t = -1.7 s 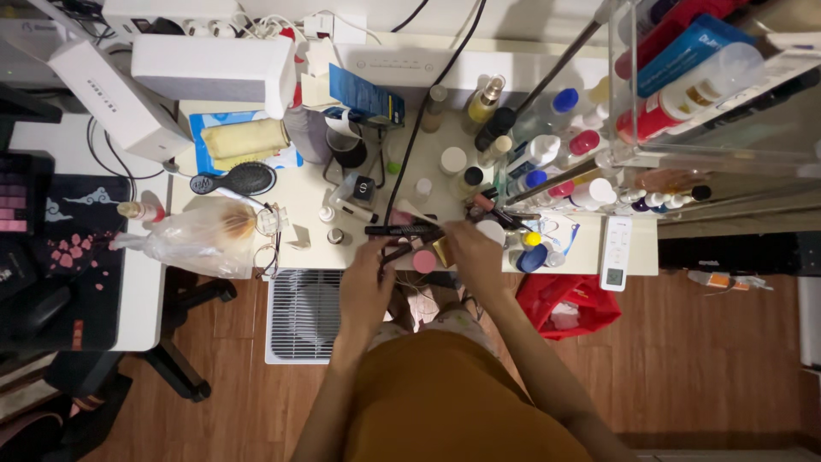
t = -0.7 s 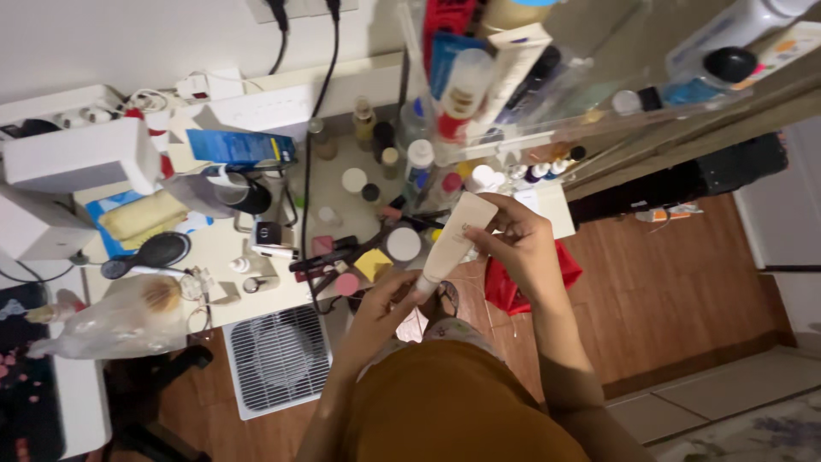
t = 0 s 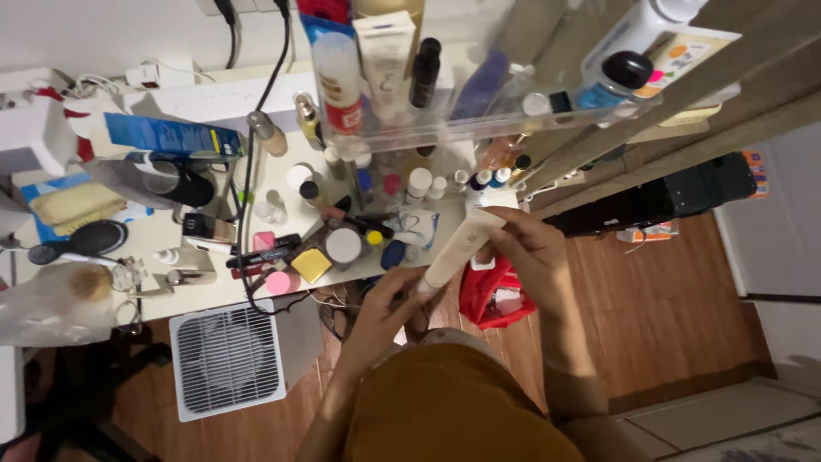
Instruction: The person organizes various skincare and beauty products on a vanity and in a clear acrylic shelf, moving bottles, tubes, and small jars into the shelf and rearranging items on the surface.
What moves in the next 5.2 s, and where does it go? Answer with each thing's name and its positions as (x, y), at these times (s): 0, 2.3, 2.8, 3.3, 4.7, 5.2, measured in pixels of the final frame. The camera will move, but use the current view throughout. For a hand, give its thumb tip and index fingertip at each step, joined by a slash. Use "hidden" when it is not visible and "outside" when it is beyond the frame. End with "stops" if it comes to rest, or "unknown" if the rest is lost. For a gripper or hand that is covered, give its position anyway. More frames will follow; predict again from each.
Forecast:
left hand: (424, 296)/(429, 272) (405, 292)/(403, 272) (399, 292)/(402, 275) (395, 293)/(406, 281) (124, 309)/(151, 300) (121, 300)/(129, 292)

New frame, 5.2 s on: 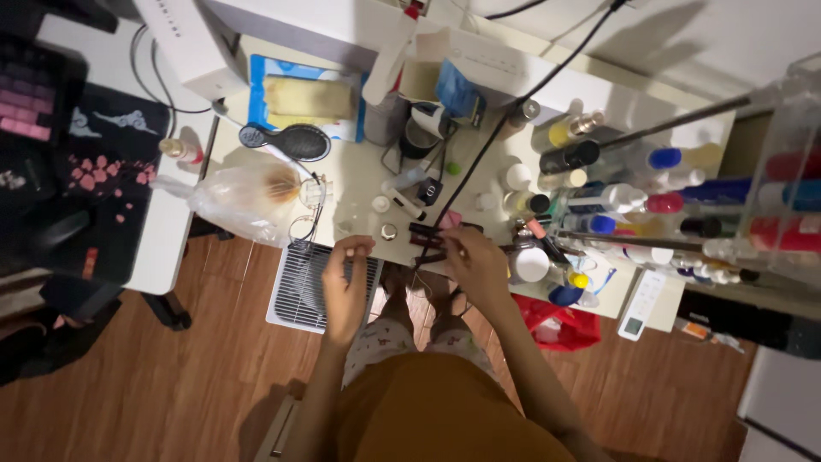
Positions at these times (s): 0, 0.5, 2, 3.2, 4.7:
clear bottle with yellow cap: (575, 280) (575, 280) (595, 296) outside outside
left hand: (361, 249)/(369, 242) (410, 253)/(423, 251) (520, 285)/(528, 283) (561, 249)/(561, 246) (550, 273)/(555, 271)
right hand: (449, 242)/(447, 233) (498, 265)/(498, 254) (621, 316)/(630, 297) outside outside

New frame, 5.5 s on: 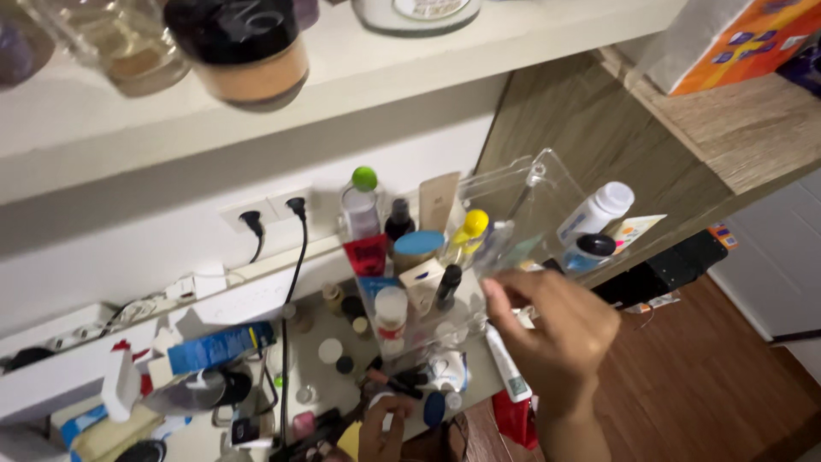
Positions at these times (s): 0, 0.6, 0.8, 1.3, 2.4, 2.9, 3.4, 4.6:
yellowish bottle with metallic pump: (333, 298) (333, 298) (333, 298) (335, 297) (337, 392) (483, 394) (523, 304) hidden
left hand: (399, 411)/(405, 408) (346, 442)/(356, 434) (321, 450)/(327, 430) (288, 449)/(269, 409) (304, 458)/(306, 434) (415, 444)/(417, 430) (466, 448)/(463, 431) (478, 460)/(474, 444)
right hand: (487, 275)/(498, 277) (335, 388)/(347, 394) (318, 394)/(328, 395) (327, 325)/(335, 290) (335, 423)/(342, 388) (483, 411)/(493, 381) (534, 323)/(545, 304) (439, 251)/(449, 247)

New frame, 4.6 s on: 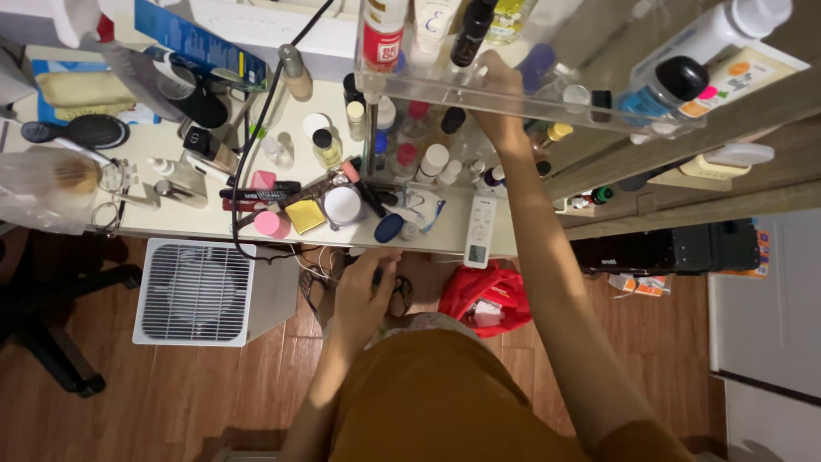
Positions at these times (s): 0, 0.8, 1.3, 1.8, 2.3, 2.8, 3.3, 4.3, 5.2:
dark bottle with black cap: (351, 89) (351, 89) (351, 89) (351, 89) (351, 89) (323, 101) (314, 102) (300, 89) (300, 89)
slim clear bottle with cream cap: (355, 119) (355, 119) (355, 119) (355, 119) (355, 119) hidden hidden (301, 108) (428, 234)
thin dark blue makeup pencil: hidden hidden hidden hidden hidden (246, 188) hidden hidden (380, 251)
left hand: (391, 264)/(395, 252) (397, 260)/(401, 248) (393, 259)/(396, 247) (351, 247)/(352, 233) (281, 231)/(272, 208) (225, 214)/(221, 192) (203, 199)/(207, 180) (227, 192)/(227, 171) (408, 260)/(405, 235)
right hand: (465, 77)/(478, 77) (473, 99)/(472, 83) (473, 93)/(470, 88) (432, 173)/(439, 163) (320, 195)/(325, 172) (335, 106)/(338, 71) (321, 107)/(319, 74) (306, 127)/(299, 104) (462, 207)/(463, 211)

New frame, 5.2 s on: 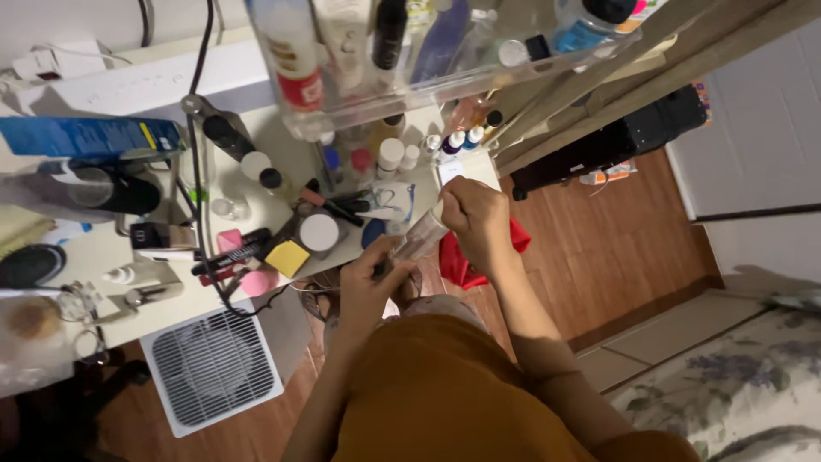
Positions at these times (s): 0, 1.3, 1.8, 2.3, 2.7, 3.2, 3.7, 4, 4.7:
slim clear bottle with cream cap: (422, 234) outside hidden hidden hidden hidden hidden hidden hidden
clear jar with white lid: (319, 232) (319, 232) (319, 232) (319, 232) (319, 232) (319, 232) (319, 232) (313, 227) (344, 248)
thin dark blue makeup pencil: (382, 267) hidden (395, 255) (388, 262) (383, 268) (343, 274) (330, 276) (333, 276) hidden
left hand: (412, 265)/(399, 241) (434, 263)/(412, 238) (413, 259)/(397, 239) (416, 265)/(397, 242) (411, 278)/(389, 254) (346, 288)/(328, 269) (319, 295)/(307, 279) (320, 297)/(309, 281) (298, 269)/(330, 239)
right hand: (446, 196)/(448, 200) outside outside unknown

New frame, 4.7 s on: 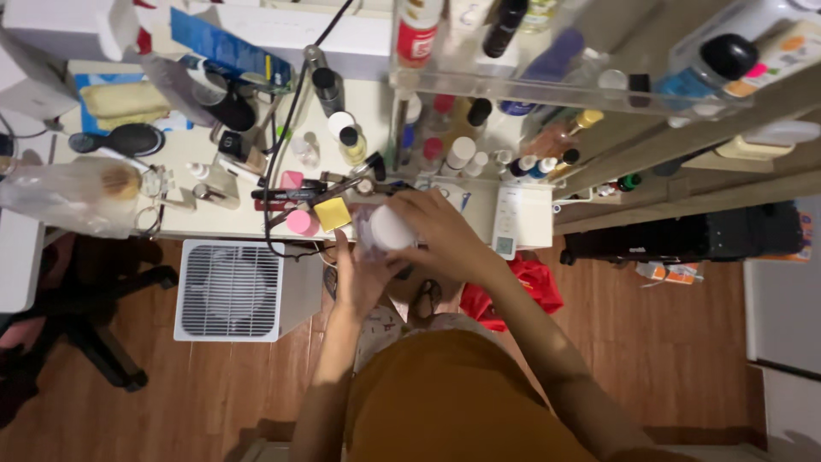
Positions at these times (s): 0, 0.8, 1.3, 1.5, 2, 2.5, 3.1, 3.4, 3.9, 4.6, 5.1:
clear jar with white lid: (387, 230) (453, 237) (428, 248) (424, 256) (421, 256) (428, 257) (425, 255) (425, 253) (424, 254) (437, 259) (443, 249)
small purple bottle with white cap: (522, 166) (522, 166) (522, 167) (520, 166) (534, 153) (537, 151) (535, 151) (533, 152) (532, 152) hidden hidden
tiny clear bottle with white cap: (500, 160) (500, 160) (500, 160) (500, 160) (500, 160) (500, 160) (506, 157) (519, 131) (527, 128) (539, 123) (539, 123)
small white bottle: (476, 163) (476, 163) (476, 163) (476, 163) (476, 163) (476, 163) (476, 163) (476, 163) (476, 163) (492, 162) (522, 166)
left hand: (341, 233)/(378, 218) (415, 228)/(451, 219) (392, 236)/(434, 230) (389, 244)/(430, 238) (387, 247)/(418, 236) (394, 251)/(421, 239) (392, 247)/(421, 236) (391, 247)/(417, 234) (391, 247)/(418, 234) (403, 248)/(429, 237) (412, 237)/(443, 230)
right hand: (396, 257)/(391, 200) (494, 233)/(487, 236) (530, 179)/(528, 154) (536, 163)/(525, 150) (548, 142)/(536, 140) (549, 138)/(538, 136) (511, 154)/(505, 155) (527, 129)/(519, 129) (538, 118)/(539, 115) (495, 169)/(496, 153) (532, 173)/(529, 148)

